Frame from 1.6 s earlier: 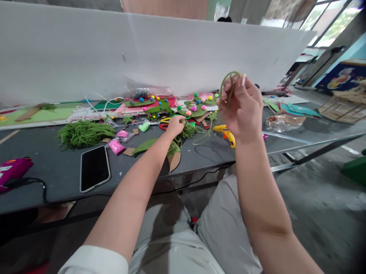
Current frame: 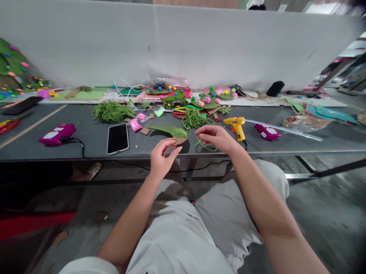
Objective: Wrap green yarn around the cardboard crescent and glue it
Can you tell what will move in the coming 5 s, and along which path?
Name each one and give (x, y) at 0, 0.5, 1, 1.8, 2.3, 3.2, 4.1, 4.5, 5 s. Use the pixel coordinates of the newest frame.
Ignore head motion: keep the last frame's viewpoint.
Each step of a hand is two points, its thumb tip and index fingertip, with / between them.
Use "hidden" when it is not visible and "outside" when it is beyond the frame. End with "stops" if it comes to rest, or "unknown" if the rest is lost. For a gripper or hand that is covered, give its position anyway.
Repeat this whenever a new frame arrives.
yarn-wrapped cardboard crescent: (173, 132) (142, 133) (167, 146) (172, 146) (166, 142) (167, 140) (151, 147) stops
green yarn strand: (205, 145) (206, 141) (209, 143) (212, 143) (207, 144) (203, 144) (197, 150) (199, 151) (195, 152)
left hand: (179, 148)/(177, 143) (171, 127)/(177, 117) (200, 145)/(203, 132) (204, 145)/(210, 139) (198, 139)/(201, 138) (195, 138)/(199, 137) (186, 146)/(187, 138) (186, 143)/(186, 135) (187, 142)/(187, 134)
right hand: (200, 137)/(196, 135) (204, 127)/(201, 128) (213, 132)/(208, 131) (220, 131)/(212, 129) (205, 136)/(201, 134) (200, 134)/(196, 131) (198, 142)/(195, 144) (200, 135)/(198, 135) (189, 141)/(187, 141)

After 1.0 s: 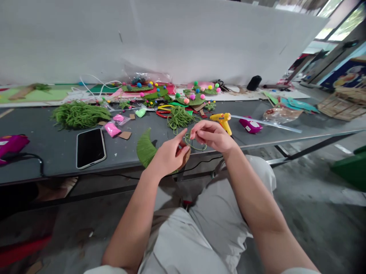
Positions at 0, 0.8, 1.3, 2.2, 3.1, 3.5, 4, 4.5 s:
yarn-wrapped cardboard crescent: (149, 155) (155, 155) (146, 151) (148, 148) (129, 158) (130, 156) (131, 156) (140, 149)
green yarn strand: (197, 145) (201, 144) (196, 145) (191, 146) (185, 153) (187, 153) (183, 155) (188, 150)
left hand: (187, 147)/(189, 132) (192, 147)/(198, 139) (185, 141)/(189, 139) (182, 140)/(186, 137) (173, 149)/(173, 140) (173, 145)/(172, 136) (174, 144)/(172, 136) (177, 141)/(175, 133)
right hand: (200, 133)/(195, 131) (207, 131)/(199, 128) (193, 137)/(188, 135) (187, 135)/(182, 131) (185, 144)/(183, 147) (187, 135)/(185, 135) (175, 143)/(174, 143) (179, 139)/(180, 142)

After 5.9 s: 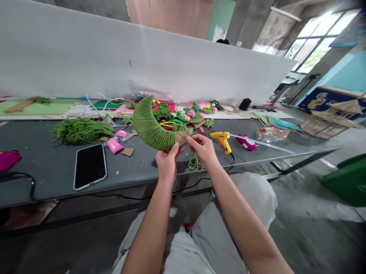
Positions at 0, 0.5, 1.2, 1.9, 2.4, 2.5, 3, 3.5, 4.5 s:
yarn-wrapped cardboard crescent: (152, 130) (160, 130) (149, 156) (148, 166) (150, 163) (154, 162) (156, 161) (150, 166) (150, 165)
green yarn strand: (195, 161) (199, 161) (196, 164) (190, 163) (198, 164) (198, 165) (202, 167) (198, 163) (191, 165)
left hand: (179, 143)/(178, 139) (189, 147)/(191, 153) (182, 150)/(183, 146) (183, 145)/(180, 154) (182, 146)/(180, 156) (185, 149)/(182, 159) (193, 164)/(188, 170) (184, 150)/(181, 157) (188, 167)/(183, 174)
right hand: (187, 137)/(189, 142) (196, 139)/(199, 146) (190, 147)/(192, 144) (189, 155)/(184, 156) (190, 153)/(189, 155) (191, 155)/(190, 158) (191, 161)/(194, 164) (194, 156)/(194, 159) (190, 162)/(192, 165)

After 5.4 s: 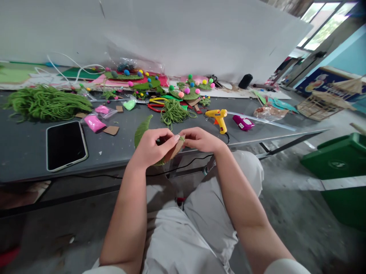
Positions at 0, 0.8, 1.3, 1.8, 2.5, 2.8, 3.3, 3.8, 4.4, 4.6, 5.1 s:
yarn-wrapped cardboard crescent: (141, 135) (131, 142) (138, 135) (135, 134) (133, 135) (134, 133) (132, 134) (134, 133) (145, 132) (141, 136) (133, 137)
green yarn strand: (182, 139) (189, 145) (193, 149) (193, 150) (193, 148) (195, 146) (193, 150) (192, 152) (192, 151) (194, 152) (191, 158)
left hand: (178, 138)/(174, 147) (174, 135)/(170, 144) (177, 131)/(172, 139) (177, 132)/(173, 139) (178, 133)/(174, 140) (177, 134)/(172, 141) (176, 130)/(171, 137) (174, 128)/(171, 135) (183, 147)/(178, 153) (183, 150)/(179, 152) (177, 144)/(170, 137)
right hand: (181, 143)/(180, 145) (180, 137)/(181, 141) (182, 135)/(181, 137) (183, 141)/(180, 141) (182, 125)/(184, 133) (190, 125)/(193, 134) (181, 131)/(179, 135) (182, 131)/(183, 137) (180, 145)/(180, 147) (182, 144)/(183, 147) (182, 141)/(183, 145)

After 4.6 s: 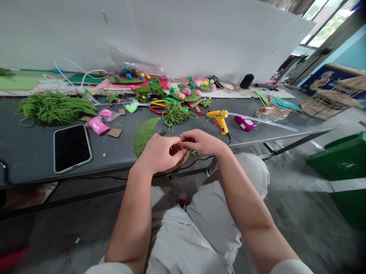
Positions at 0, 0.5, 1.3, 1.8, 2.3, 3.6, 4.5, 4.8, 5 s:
yarn-wrapped cardboard crescent: (143, 138) (135, 139) (140, 128) (154, 95) (146, 98) (154, 97) (170, 89) (169, 91) (161, 99)
green yarn strand: (194, 153) (192, 159) (191, 158) (190, 143) (187, 133) (189, 126) (192, 122) (188, 116) (188, 120)
left hand: (184, 151)/(180, 153) (178, 146)/(171, 138) (176, 128)/(177, 131) (182, 119)/(181, 121) (177, 115)/(172, 116) (183, 112)/(183, 113) (180, 112)/(187, 100) (168, 88)/(169, 77) (156, 76)/(154, 69)
right hand: (183, 145)/(183, 148) (183, 143)/(184, 146) (183, 132)/(182, 135) (184, 120)/(182, 123) (179, 110)/(179, 114) (187, 113)/(184, 109) (189, 100)/(189, 106) (185, 94)/(183, 95) (190, 92)/(188, 94)

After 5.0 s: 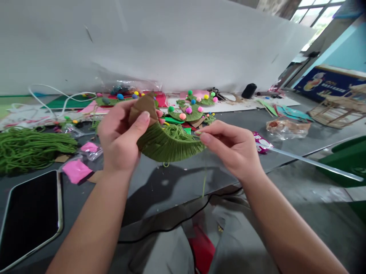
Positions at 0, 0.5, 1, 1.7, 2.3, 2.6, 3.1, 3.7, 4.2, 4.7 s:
yarn-wrapped cardboard crescent: (160, 145) (164, 176) (160, 164) (186, 187) (184, 192) (182, 197) (182, 195) (183, 193) (182, 194) (165, 219)
green yarn strand: (204, 183) (210, 169) (210, 188) (217, 180) stops
left hand: (151, 115)/(148, 104) (172, 131)/(169, 134) (162, 124)/(159, 128) (194, 147)/(193, 148) (192, 144)/(186, 156) (198, 148)/(189, 160) (193, 146)/(185, 158) (192, 147)/(189, 156) (190, 142)/(185, 155) (200, 163)/(188, 174)
right hand: (204, 137)/(200, 136) (218, 134)/(217, 136) (276, 167)/(270, 174) (196, 150)/(194, 152) (191, 154)/(195, 158) (193, 156)/(198, 162) (193, 155)/(195, 161) (192, 149)/(199, 160) (191, 155)/(193, 160) (198, 171)/(195, 173)

